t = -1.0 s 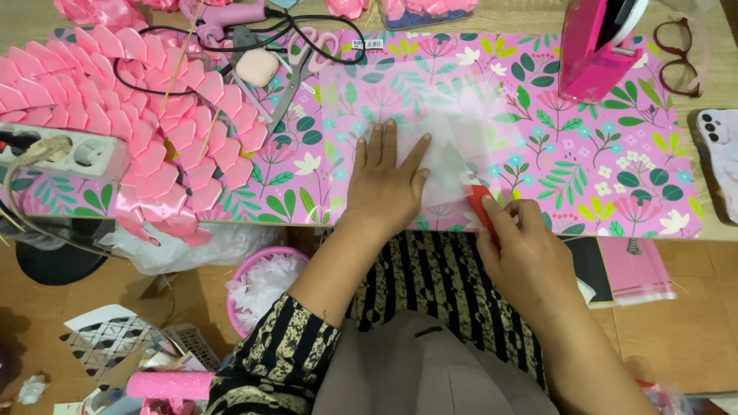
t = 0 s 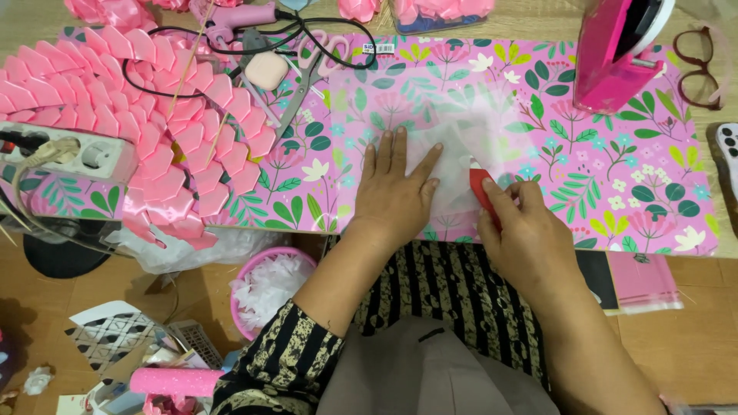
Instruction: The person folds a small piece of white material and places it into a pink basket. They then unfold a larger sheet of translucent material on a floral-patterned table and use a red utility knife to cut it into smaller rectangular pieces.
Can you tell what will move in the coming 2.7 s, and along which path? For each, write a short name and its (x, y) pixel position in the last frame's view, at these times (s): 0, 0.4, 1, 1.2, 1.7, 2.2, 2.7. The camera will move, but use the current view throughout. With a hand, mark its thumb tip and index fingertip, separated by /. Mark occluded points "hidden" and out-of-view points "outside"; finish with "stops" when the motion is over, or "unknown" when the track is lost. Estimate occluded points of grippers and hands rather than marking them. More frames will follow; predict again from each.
red utility knife: (482, 189) (489, 187) (528, 130) (553, 139) (566, 139) stops
folded translucent white sheet: (447, 168) (452, 166) (457, 168) (449, 166) (443, 163) (434, 160) (426, 162)
left hand: (436, 178)/(437, 147) (436, 177)/(438, 145) (435, 178)/(434, 146) (434, 177)/(429, 137) (427, 212)/(422, 179) (412, 215)/(409, 195) (414, 217)/(409, 194)
right hand: (487, 210)/(487, 181) (493, 212)/(495, 182) (529, 163)/(541, 130) (551, 160)/(566, 134) (482, 178)/(496, 139) (498, 149)/(498, 136) (450, 184)/(452, 159)

